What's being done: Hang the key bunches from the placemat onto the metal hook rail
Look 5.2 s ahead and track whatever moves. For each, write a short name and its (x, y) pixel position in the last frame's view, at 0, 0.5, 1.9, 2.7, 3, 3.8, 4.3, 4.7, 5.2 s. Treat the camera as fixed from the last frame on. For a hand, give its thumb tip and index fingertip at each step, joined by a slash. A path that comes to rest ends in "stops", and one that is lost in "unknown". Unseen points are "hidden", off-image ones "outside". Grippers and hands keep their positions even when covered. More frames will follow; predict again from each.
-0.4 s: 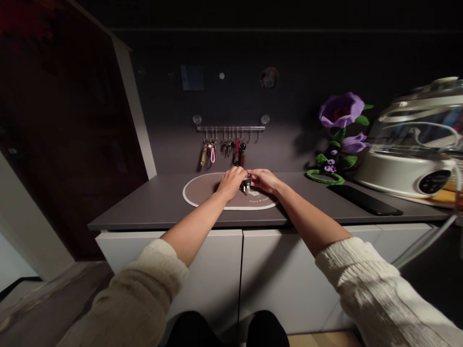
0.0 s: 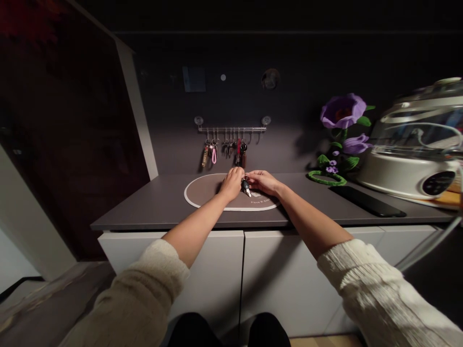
black-headed key bunch: (246, 185) (242, 181) (253, 148) stops
right hand: (245, 174)/(247, 177) (245, 176)/(245, 175) (256, 140)/(257, 140) (256, 143)/(256, 143) unknown

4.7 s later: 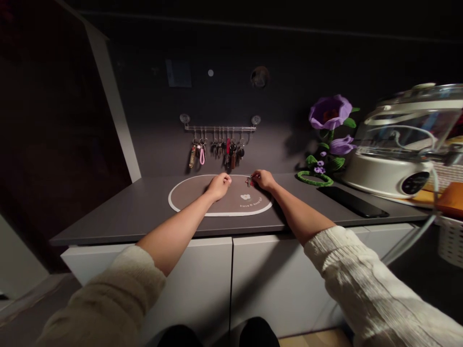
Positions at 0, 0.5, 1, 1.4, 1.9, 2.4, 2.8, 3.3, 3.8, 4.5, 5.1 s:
key bunch with red tag: (250, 181) (245, 177) (234, 178) (235, 183) (231, 182) (233, 180) (235, 173) (254, 148) (254, 142) (253, 147) (249, 144)
left hand: (230, 181)/(231, 182) (229, 179)/(231, 179) (235, 178)/(237, 178) (238, 180)/(236, 182) (232, 175)/(231, 178) (234, 174)/(232, 176) (231, 174)/(231, 175) (229, 177)/(230, 179) (228, 178)/(229, 178) (228, 178)/(229, 177) (221, 187)/(201, 151)
right hand: (254, 178)/(251, 178) (246, 173)/(244, 172) (236, 176)/(234, 176) (235, 178)/(232, 177) (234, 175)/(233, 175) (234, 175)/(235, 177) (239, 167)/(240, 168) (253, 141)/(255, 142) (253, 139)/(255, 138) (253, 147)/(253, 145) (236, 173)/(249, 148)

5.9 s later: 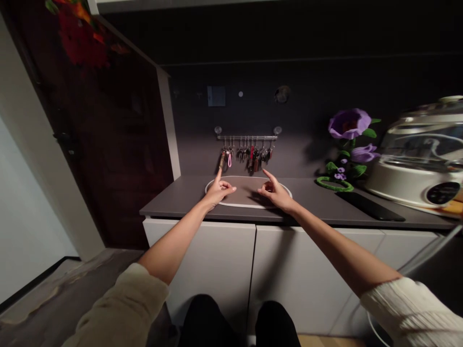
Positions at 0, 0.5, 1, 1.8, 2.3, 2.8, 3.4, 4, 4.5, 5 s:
key bunch with pink loop strap: (229, 158) (230, 159) (234, 159) (239, 151) (242, 142) (236, 156) (219, 187) (222, 189) stops
key bunch with tan strap: (222, 159) (224, 156) (230, 152) hidden hidden hidden (226, 183) (220, 185) hidden hidden
small silver key bunch: (239, 155) (239, 155) (239, 155) (245, 150) (248, 144) (243, 157) (230, 186) stops
key bunch with dark keys: (245, 155) (245, 155) (245, 155) (250, 155) (251, 148) (248, 164) (244, 189) (244, 189) hidden hidden
key bunch with red strap: (252, 155) (252, 155) (252, 155) (253, 152) (256, 141) (236, 179) stops
key bunch with brown leather fob: (257, 162) (257, 162) (257, 162) (258, 153) (260, 142) (252, 163) (253, 197) stops
black-headed key bunch: (264, 156) (264, 156) (261, 155) (262, 150) hidden hidden (270, 190) (269, 192) (269, 192) hidden
key bunch with red tag: (270, 152) (273, 154) (268, 150) (269, 150) (272, 140) (266, 151) (274, 177) (269, 181) hidden hidden
left hand: (235, 188)/(220, 169) (233, 157)/(221, 151) (240, 149)/(236, 152) (237, 142)/(243, 145) (238, 136)/(246, 135) (234, 148)/(239, 152) (231, 179)/(227, 179) (227, 179)/(224, 174) (222, 148)/(217, 169) (215, 164)/(213, 183)
right hand: (259, 190)/(263, 169) (264, 156)/(276, 151) (266, 147)/(262, 151) (271, 150)/(266, 149) (271, 137)/(268, 137) (270, 149)/(265, 149) (273, 173)/(271, 179) (268, 175)/(269, 175) (250, 152)/(253, 171) (258, 164)/(259, 182)

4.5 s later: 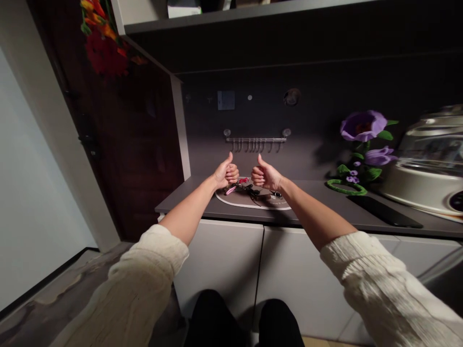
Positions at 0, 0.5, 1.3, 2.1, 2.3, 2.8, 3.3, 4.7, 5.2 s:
key bunch with pink loop strap: (231, 190) (231, 190) (231, 190) (231, 190) (232, 187) (230, 184) (234, 182) (230, 157) (229, 156)
left hand: (231, 152)/(227, 171) (224, 166)/(223, 185) (237, 175)/(239, 177) (239, 182)/(240, 185) (238, 178)/(238, 181) (235, 170)/(235, 173) (236, 167)/(234, 169) (219, 167)/(222, 171) (220, 167)/(223, 169)
right hand: (259, 155)/(261, 173) (266, 166)/(267, 184) (246, 174)/(246, 173) (244, 182)/(244, 183) (244, 182)/(243, 183) (242, 181)/(242, 182) (239, 172)/(239, 171) (236, 148)/(237, 149) (236, 148)/(235, 147)

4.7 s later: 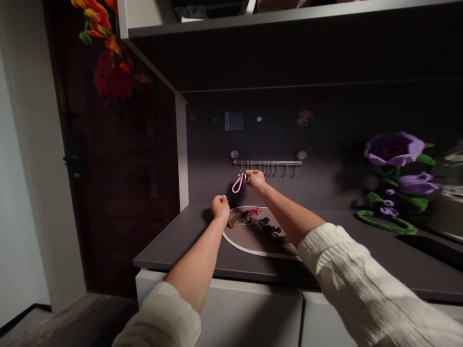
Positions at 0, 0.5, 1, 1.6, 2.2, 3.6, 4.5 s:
key bunch with tan strap: (234, 220) (234, 220) (234, 220) (234, 220) hidden (250, 214) (250, 219)
left hand: (224, 194)/(227, 199) (225, 194)/(229, 197) (225, 195)/(228, 198) (240, 201)/(242, 203) (247, 215)/(253, 214) (243, 201)/(244, 201) (247, 200)/(246, 201)

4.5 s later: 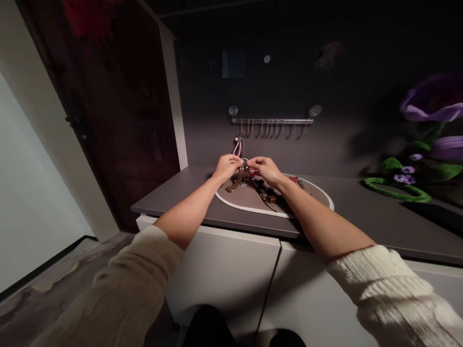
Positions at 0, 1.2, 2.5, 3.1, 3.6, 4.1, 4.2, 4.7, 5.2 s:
key bunch with tan strap: (239, 176) (242, 140) (240, 144) (245, 147) stops
left hand: (243, 161)/(243, 162) (235, 160)/(239, 163) (233, 160)/(237, 163) (235, 161)/(238, 164) (238, 166)/(241, 166) (246, 175)/(247, 176) (246, 177)/(247, 178) (246, 181)/(246, 182) (246, 175)/(245, 177)
right hand: (247, 163)/(248, 165) (253, 135)/(252, 134) (249, 139)/(249, 139) (255, 148)/(254, 144) (256, 154)/(257, 150) (254, 173)/(253, 175) (253, 176)/(253, 178) (251, 180)/(249, 180) (250, 181)/(249, 180)

